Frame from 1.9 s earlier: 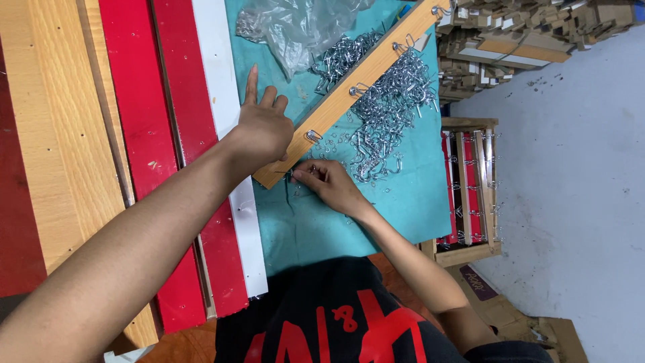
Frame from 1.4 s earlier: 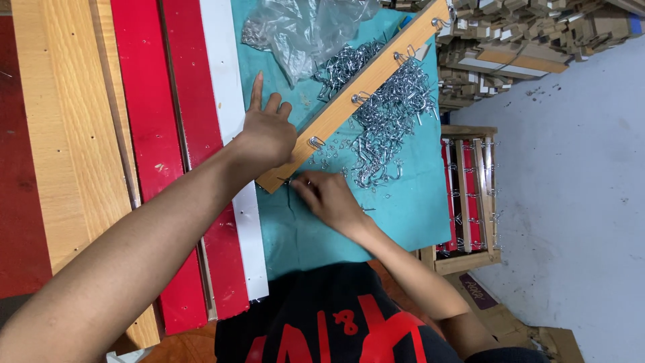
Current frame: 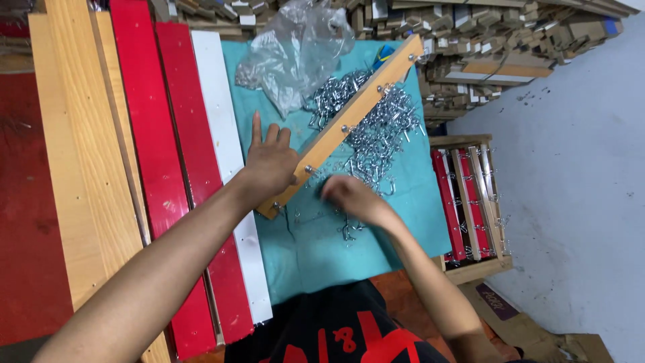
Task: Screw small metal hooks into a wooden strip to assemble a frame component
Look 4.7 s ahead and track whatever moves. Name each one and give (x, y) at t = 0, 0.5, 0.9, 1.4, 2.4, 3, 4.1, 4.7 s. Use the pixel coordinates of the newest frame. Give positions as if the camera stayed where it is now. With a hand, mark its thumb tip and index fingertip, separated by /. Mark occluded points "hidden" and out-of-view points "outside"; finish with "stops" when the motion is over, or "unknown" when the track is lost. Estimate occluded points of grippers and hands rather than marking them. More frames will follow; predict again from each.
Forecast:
wooden strip with metal hooks: (341, 125) (355, 117) (362, 105) (300, 135) (264, 137) (239, 127) (241, 136) (235, 138)
left hand: (298, 180)/(282, 166) (312, 162)/(298, 151) (321, 145)/(305, 134) (316, 111)/(300, 103) (301, 135)/(286, 121) (285, 130)/(273, 110) (295, 130)/(291, 108) (284, 136)/(285, 116)
right hand: (330, 188)/(323, 194) (344, 124)/(345, 135) (352, 102)/(358, 119) (307, 124)/(305, 141) (320, 167)/(316, 164) (315, 185)/(316, 182) (284, 210)/(292, 203) (316, 177)/(316, 178)

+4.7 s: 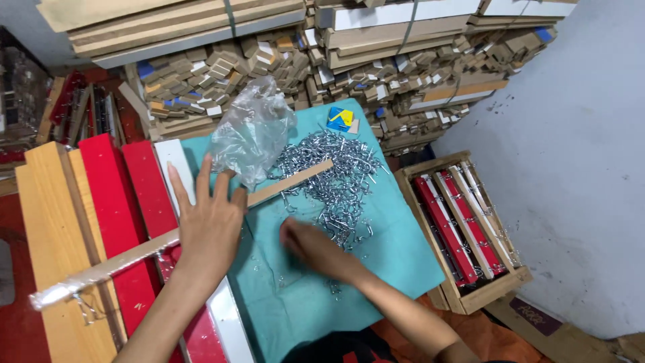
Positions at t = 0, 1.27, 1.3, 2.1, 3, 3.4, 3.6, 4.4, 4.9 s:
right hand: (284, 242)/(284, 243) (313, 179)/(308, 178) (313, 179)/(308, 178) (309, 179)/(319, 185) (309, 182)/(304, 180) (312, 204)/(314, 202) (308, 207)/(311, 210) (298, 204)/(303, 207) (326, 195)/(325, 195)

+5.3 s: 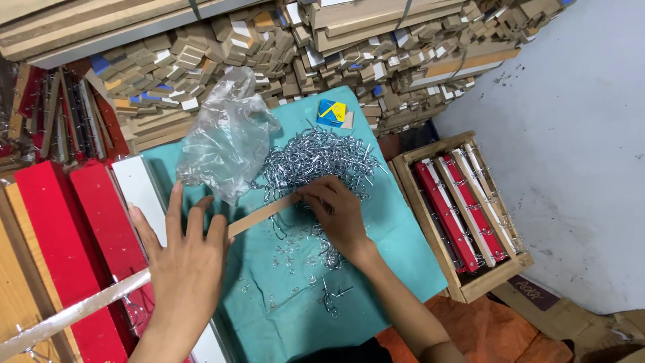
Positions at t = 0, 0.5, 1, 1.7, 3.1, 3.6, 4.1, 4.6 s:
right hand: (308, 195)/(299, 192) (301, 197)/(298, 196) (299, 202)/(297, 201) (300, 201)/(298, 199) (300, 210)/(294, 199) (297, 203)/(296, 202) (295, 204)/(301, 195) (298, 204)/(290, 202)

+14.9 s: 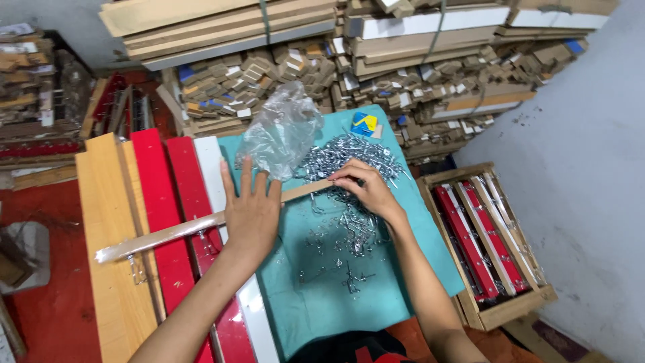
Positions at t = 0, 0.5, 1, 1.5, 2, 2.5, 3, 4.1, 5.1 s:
wooden strip with metal hooks: (234, 214) (235, 213) (237, 211) (253, 195) (251, 208) (258, 195) (294, 194) (312, 184) (316, 182)
left hand: (279, 206)/(274, 188) (279, 204)/(274, 186) (281, 202)/(273, 184) (289, 189)/(275, 178) (293, 197)/(281, 187) (294, 187)/(283, 176) (307, 207)/(269, 186) (273, 224)/(262, 216) (255, 254)/(248, 232)
right hand: (333, 183)/(331, 178) (330, 180)/(333, 179) (335, 175)/(331, 173) (353, 152)/(347, 147) (347, 158)/(342, 156) (339, 184)/(336, 151) (350, 156)/(355, 133) (345, 172)/(349, 147) (345, 244)/(341, 241)

